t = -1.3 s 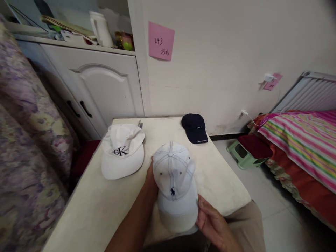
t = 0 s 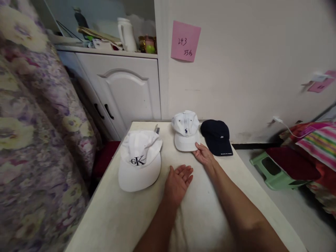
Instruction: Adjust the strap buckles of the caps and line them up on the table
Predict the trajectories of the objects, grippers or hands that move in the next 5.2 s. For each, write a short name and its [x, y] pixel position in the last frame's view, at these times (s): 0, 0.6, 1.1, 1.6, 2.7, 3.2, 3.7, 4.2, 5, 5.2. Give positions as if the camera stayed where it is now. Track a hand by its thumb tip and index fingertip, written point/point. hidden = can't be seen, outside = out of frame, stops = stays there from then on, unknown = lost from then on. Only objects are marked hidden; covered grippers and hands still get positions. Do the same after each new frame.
pale blue-white Polo cap: [186, 131] [188, 137] [191, 136] stops
left hand: [174, 165]/[183, 165] [176, 165]/[184, 167] [177, 166]/[185, 168] [179, 166]/[185, 168] [194, 172]/[193, 170] [187, 208]/[185, 203] [144, 206]/[140, 199] [146, 205]/[142, 195] [142, 205]/[141, 194] [140, 200]/[138, 191]
right hand: [194, 144]/[196, 137] [198, 149]/[199, 144] [202, 156]/[205, 151] [204, 158]/[206, 154] [202, 158]/[203, 157] [203, 185]/[201, 183] [204, 184]/[202, 183] stops

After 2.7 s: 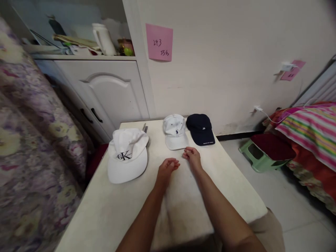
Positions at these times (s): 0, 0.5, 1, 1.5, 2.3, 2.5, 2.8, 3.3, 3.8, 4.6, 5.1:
white CK cap: [128, 154] [128, 154] [128, 154] [128, 154] [128, 154] [126, 152] [126, 147] [130, 127] [178, 168] [180, 190] [183, 199]
left hand: [175, 162]/[175, 160] [167, 191]/[166, 188] [130, 195]/[127, 190] [132, 194]/[128, 187] [128, 194]/[127, 186] [125, 190]/[124, 183] [119, 173]/[117, 166] [129, 155]/[116, 141] [180, 198]/[170, 177] [159, 191]/[161, 183] [157, 189]/[167, 185]
right hand: [185, 150]/[186, 149] [184, 172]/[183, 171] [185, 171]/[184, 171] [185, 171]/[184, 171] [185, 170]/[184, 170] [185, 170]/[183, 170] [185, 169]/[183, 170] [184, 168]/[184, 169] [196, 167]/[189, 163] [201, 174]/[192, 168] [205, 164]/[193, 166]

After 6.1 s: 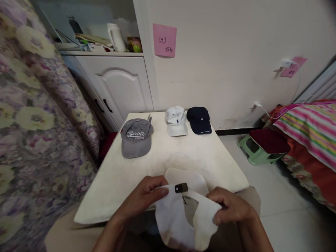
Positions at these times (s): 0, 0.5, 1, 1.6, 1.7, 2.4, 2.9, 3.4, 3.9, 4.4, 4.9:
white CK cap: [185, 209] [188, 210] [189, 211] [189, 218] [188, 220] [186, 224] [193, 217] [195, 217] [190, 219] [185, 219] [185, 214]
left hand: [169, 189]/[166, 198] [172, 198]/[171, 202] [175, 196]/[172, 205] [180, 198]/[179, 203] [183, 200]/[182, 204] [189, 207]/[184, 212] [178, 197]/[176, 203] [181, 196]/[179, 201] [178, 198]/[178, 198] [176, 195]/[175, 200] [176, 193]/[174, 198]
right hand: [216, 227]/[210, 222] [216, 214]/[212, 211] [214, 203]/[207, 202] [199, 197]/[196, 195] [195, 202]/[191, 195] [184, 206]/[188, 202] [211, 171]/[203, 175] [210, 171]/[205, 180] [191, 192]/[196, 203] [188, 195]/[194, 206] [189, 194]/[194, 204]

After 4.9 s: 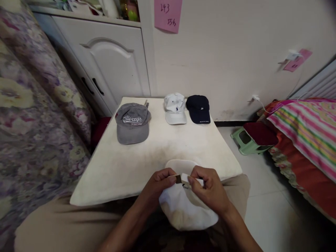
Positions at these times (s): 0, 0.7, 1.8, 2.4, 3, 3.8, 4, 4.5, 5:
white CK cap: [186, 197] [191, 196] stops
left hand: [177, 178]/[175, 183] [183, 178]/[179, 185] [187, 180]/[181, 187] [188, 182]/[185, 188] [188, 189]/[184, 188] [189, 184]/[183, 189] stops
right hand: [190, 179]/[195, 188] [194, 179]/[198, 187] [195, 181]/[201, 189] [193, 185]/[198, 191] stops

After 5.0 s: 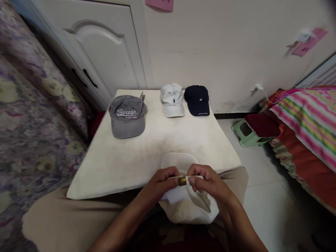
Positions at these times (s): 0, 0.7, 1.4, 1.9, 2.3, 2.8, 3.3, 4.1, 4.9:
left hand: [183, 180]/[177, 185] [184, 179]/[178, 183] [182, 179]/[176, 185] [183, 181]/[177, 185] [183, 180]/[176, 185] [183, 181]/[176, 185] [183, 182]/[176, 186] [175, 173]/[177, 189] [186, 187]/[176, 191]

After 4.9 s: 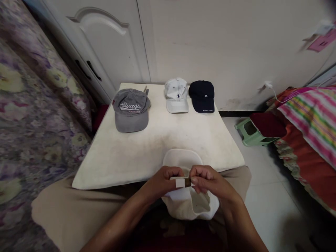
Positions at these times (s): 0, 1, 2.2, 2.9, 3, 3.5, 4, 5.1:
left hand: [189, 183]/[179, 187] [190, 189]/[184, 187] [173, 165]/[178, 185] [189, 182]/[181, 190] [191, 185]/[182, 190] [189, 185]/[180, 192] [184, 184]/[180, 187] [174, 176]/[171, 183]
right hand: [191, 180]/[195, 185] [190, 180]/[190, 184] [189, 184]/[189, 182] [187, 184]/[189, 183] [187, 185]/[189, 183] [186, 184]/[188, 183] [194, 178]/[194, 181] [197, 184]/[198, 182]

